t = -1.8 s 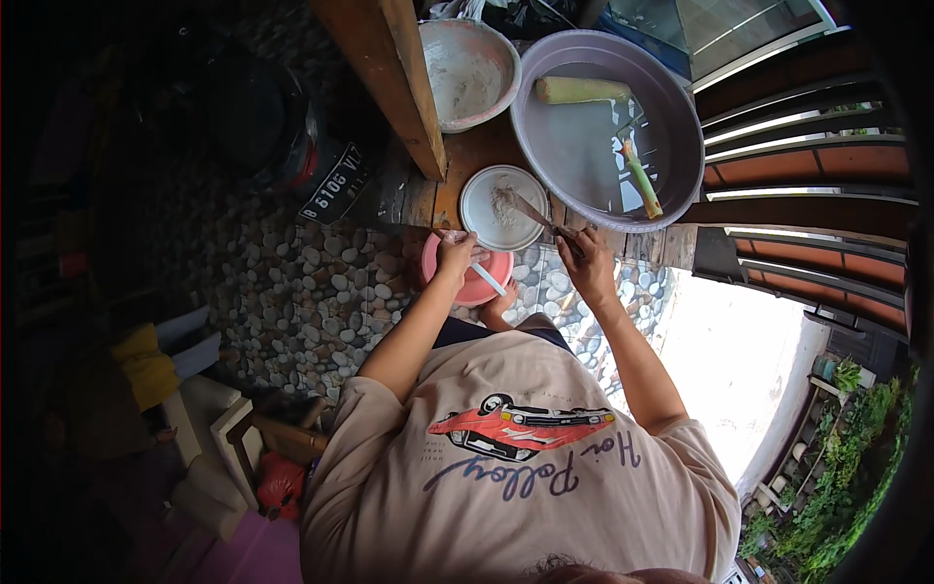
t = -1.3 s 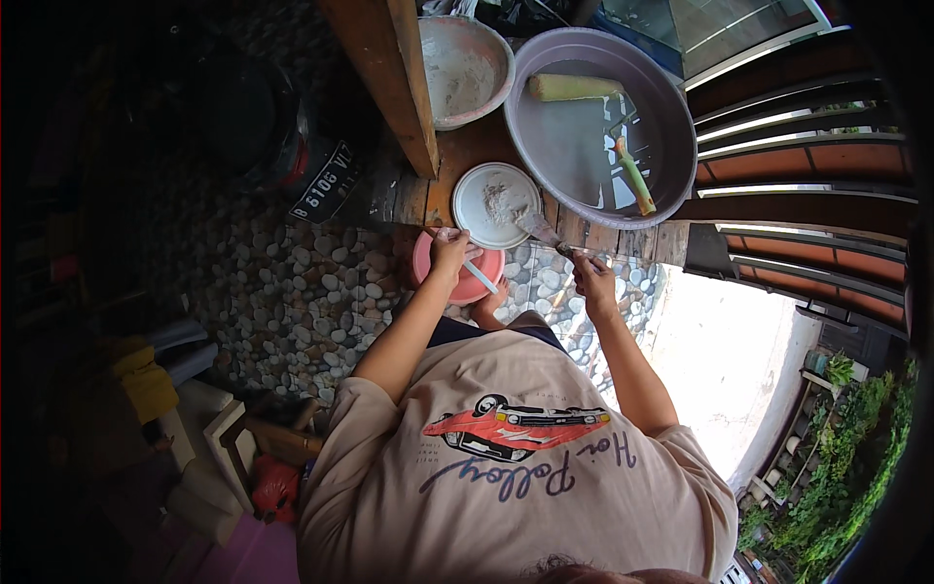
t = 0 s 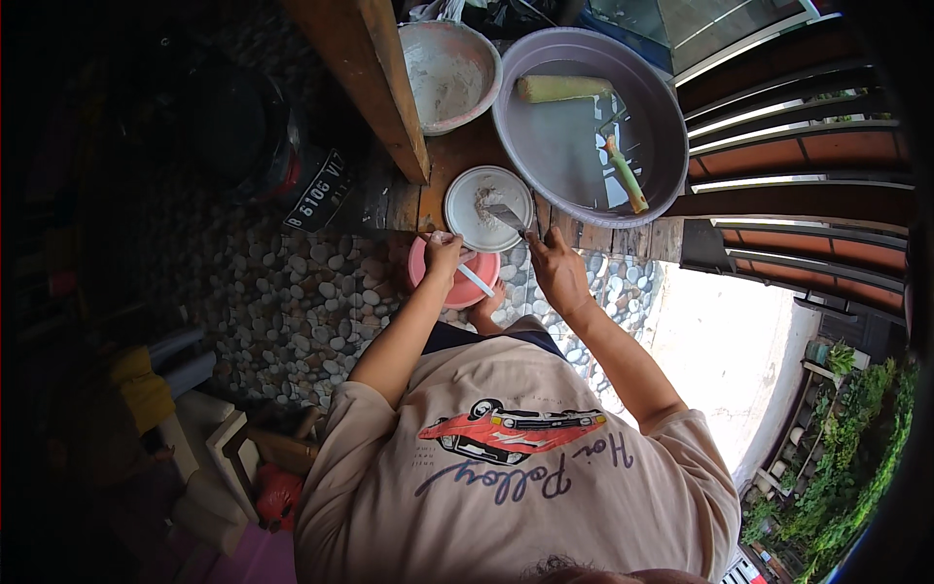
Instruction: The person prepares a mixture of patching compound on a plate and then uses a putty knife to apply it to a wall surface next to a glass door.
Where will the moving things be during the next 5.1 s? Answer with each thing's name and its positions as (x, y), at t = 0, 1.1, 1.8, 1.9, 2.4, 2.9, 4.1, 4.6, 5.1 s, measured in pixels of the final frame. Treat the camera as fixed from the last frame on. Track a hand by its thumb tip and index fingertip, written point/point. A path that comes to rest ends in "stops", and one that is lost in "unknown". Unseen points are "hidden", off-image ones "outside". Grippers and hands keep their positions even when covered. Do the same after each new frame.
metal putty knife: (518, 223) (507, 203) (506, 194) (508, 200) (514, 203) (533, 217) (524, 217) (513, 222) (512, 213)
right hand: (537, 252)/(531, 234) (528, 232)/(515, 212) (527, 221)/(517, 202) (525, 227)/(517, 211) (531, 227)/(520, 213) (554, 236)/(555, 225) (542, 238)/(547, 226) (536, 257)/(526, 235) (536, 245)/(526, 224)

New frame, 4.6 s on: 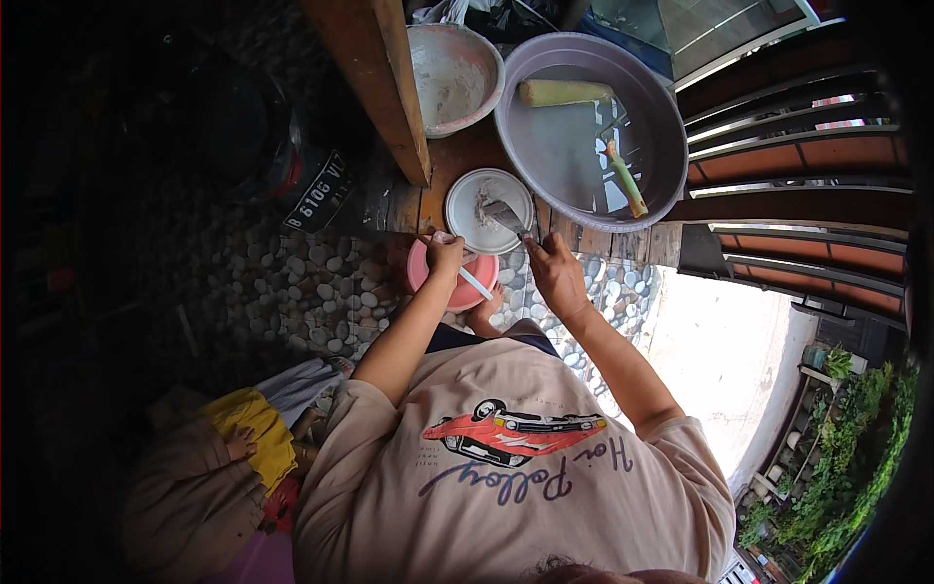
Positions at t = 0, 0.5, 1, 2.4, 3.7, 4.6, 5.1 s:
metal putty knife: (514, 225) (512, 216) (509, 208) (510, 206) (545, 232) (520, 242) (526, 215)
right hand: (536, 260)/(526, 238) (536, 248)/(526, 227) (529, 238)/(519, 218) (531, 232)/(524, 220) (566, 245)/(568, 240) (537, 253)/(534, 256) (550, 237)/(553, 224)

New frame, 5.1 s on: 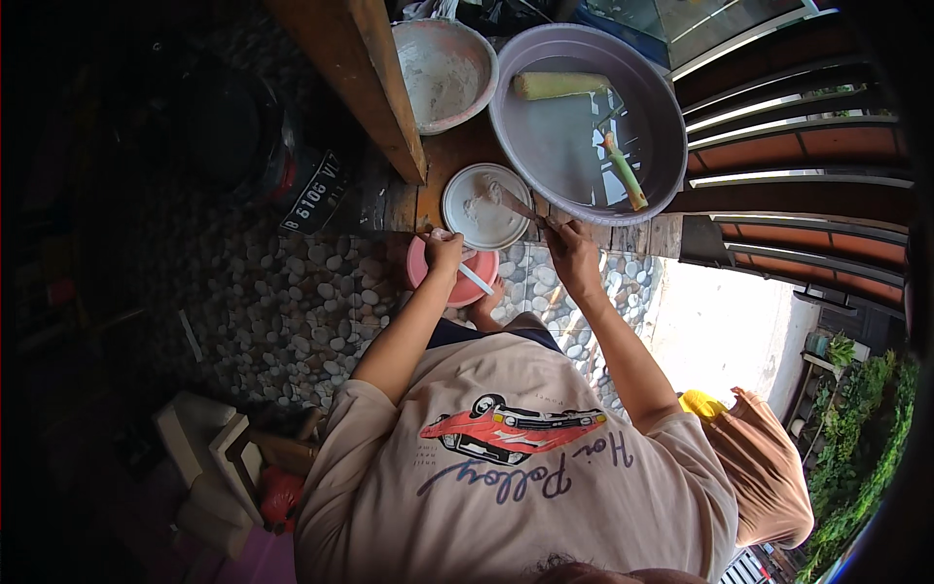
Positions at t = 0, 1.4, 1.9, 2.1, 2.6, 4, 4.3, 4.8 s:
metal putty knife: (525, 210) (505, 210) (511, 211) (499, 205) (490, 208) (522, 220) (531, 215) (546, 235)
right hand: (550, 232)/(552, 219) (531, 239)/(519, 221) (537, 236)/(521, 218) (526, 235)/(512, 219) (514, 231)/(504, 219) (541, 247)/(536, 233) (555, 237)/(555, 226) (573, 249)/(568, 249)

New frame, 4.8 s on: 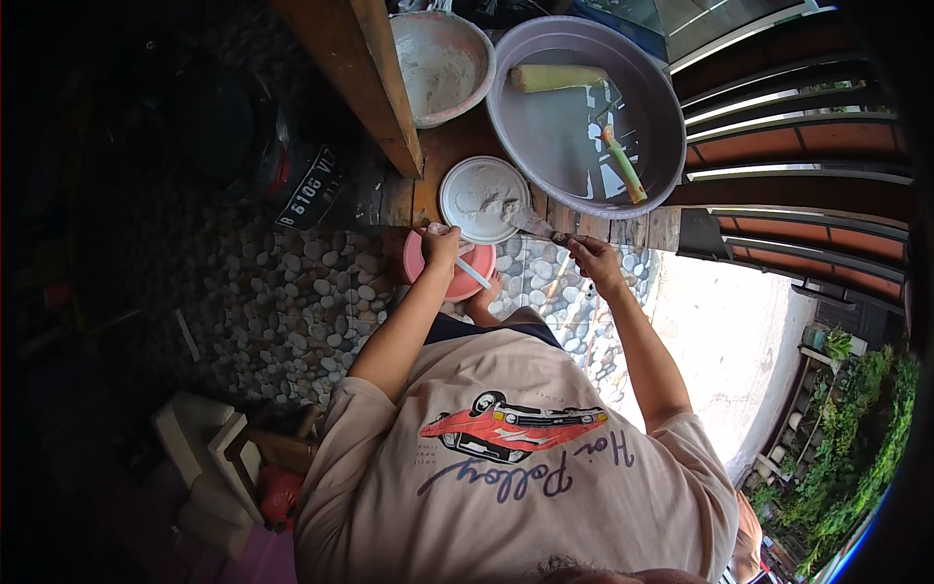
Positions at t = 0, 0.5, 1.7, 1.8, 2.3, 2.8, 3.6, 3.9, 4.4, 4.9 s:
round white plastic plate: (485, 200) (485, 199) (484, 199) (483, 200) (483, 200) (483, 200) (484, 200) (484, 202) (479, 211) (447, 238)
metal putty knife: (543, 228) (517, 219) (490, 208) (487, 208) (488, 211) (507, 230) (509, 215) (509, 201) (517, 215) (510, 238)
right hand: (571, 242)/(565, 242) (542, 237)/(538, 237) (521, 241)/(507, 222) (516, 243)/(500, 226) (517, 242)/(502, 227) (537, 261)/(524, 245) (534, 245)/(526, 226) (529, 231)/(525, 214) (541, 234)/(542, 224) (543, 248)/(538, 248)

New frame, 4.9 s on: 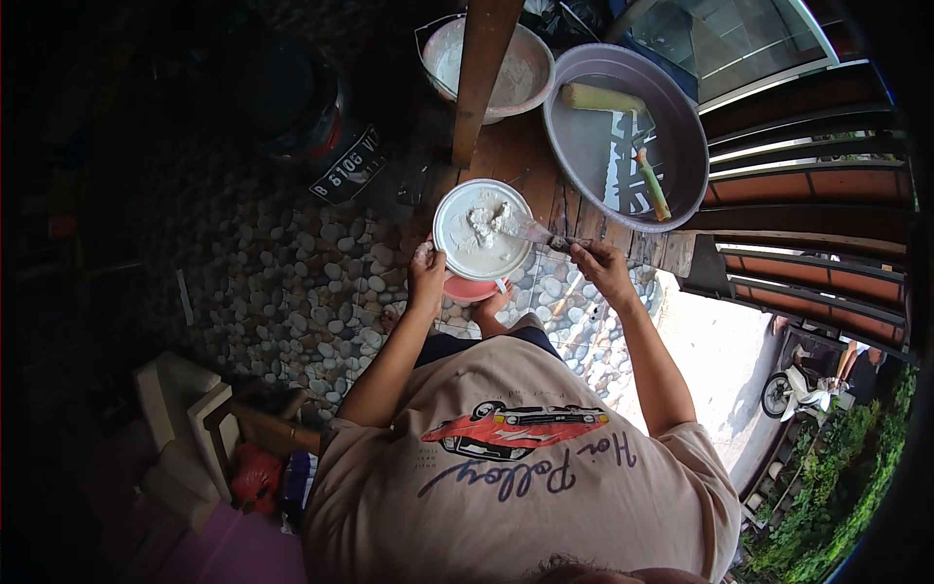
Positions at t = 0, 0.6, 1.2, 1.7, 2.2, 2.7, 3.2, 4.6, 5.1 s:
round white plastic plate: (483, 229) (310, 270) (195, 329) (133, 320) (103, 305) (80, 311) (70, 325) (65, 348) (62, 340)
metal putty knife: (546, 237) (356, 251) (193, 285) (149, 252) (110, 253) (82, 271) (70, 291) (60, 323) (56, 318)
left hand: (442, 248)/(443, 242) (280, 299)/(285, 290) (193, 365)/(197, 354) (136, 356)/(140, 347) (106, 331)/(110, 325) (84, 334)/(87, 328) (73, 345)/(77, 341) (98, 430)/(98, 437) (94, 424)/(91, 429)
right hand: (575, 248)/(569, 250) (388, 248)/(386, 239) (184, 250)/(196, 252) (134, 266)/(140, 273) (100, 271)/(105, 272) (77, 285)/(80, 288) (66, 303)/(68, 305) (59, 333)/(60, 333) (55, 327)/(57, 327)

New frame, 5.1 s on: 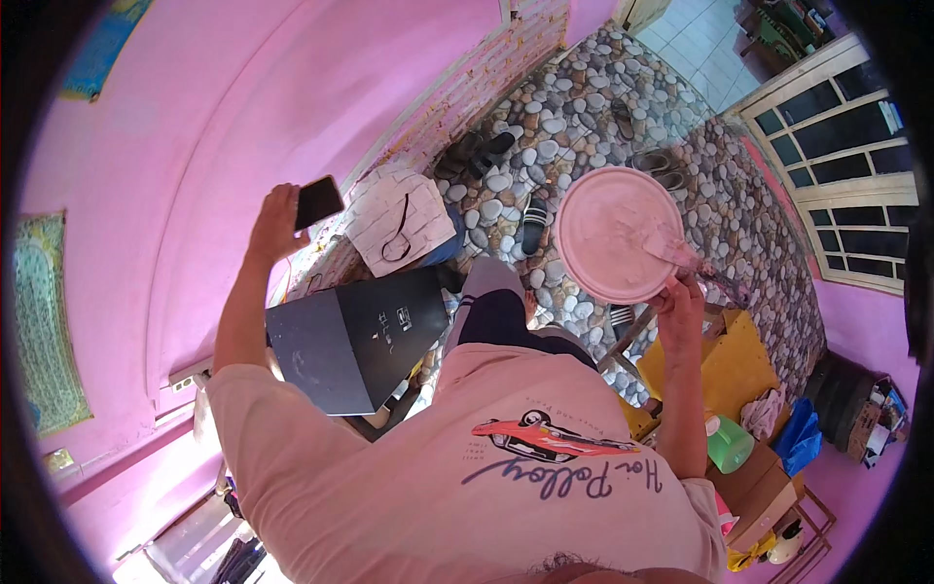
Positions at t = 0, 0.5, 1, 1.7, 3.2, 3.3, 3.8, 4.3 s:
round white plastic plate: (619, 235) (653, 203) (629, 169) (670, 123) (743, 6) outside outside (668, 33)
metal putty knife: (693, 264) (719, 241) (702, 208) (719, 188) (761, 66) (753, 66) (718, 68) (718, 68)
black smartphone: (315, 203) (401, 224) (406, 239) (401, 238) hidden hidden hidden hidden
left hand: (304, 231)/(296, 184) (385, 255)/(388, 218) (393, 264)/(393, 240) (433, 161)/(428, 164) outside outside outside (657, 9)/(661, 17)
right hand: (671, 276)/(668, 263) (695, 244)/(694, 235) (676, 198)/(674, 190) (705, 162)/(702, 156) (762, 22)/(756, 26) (756, 11)/(750, 13) (763, 104)/(758, 108) (694, 120)/(694, 121)

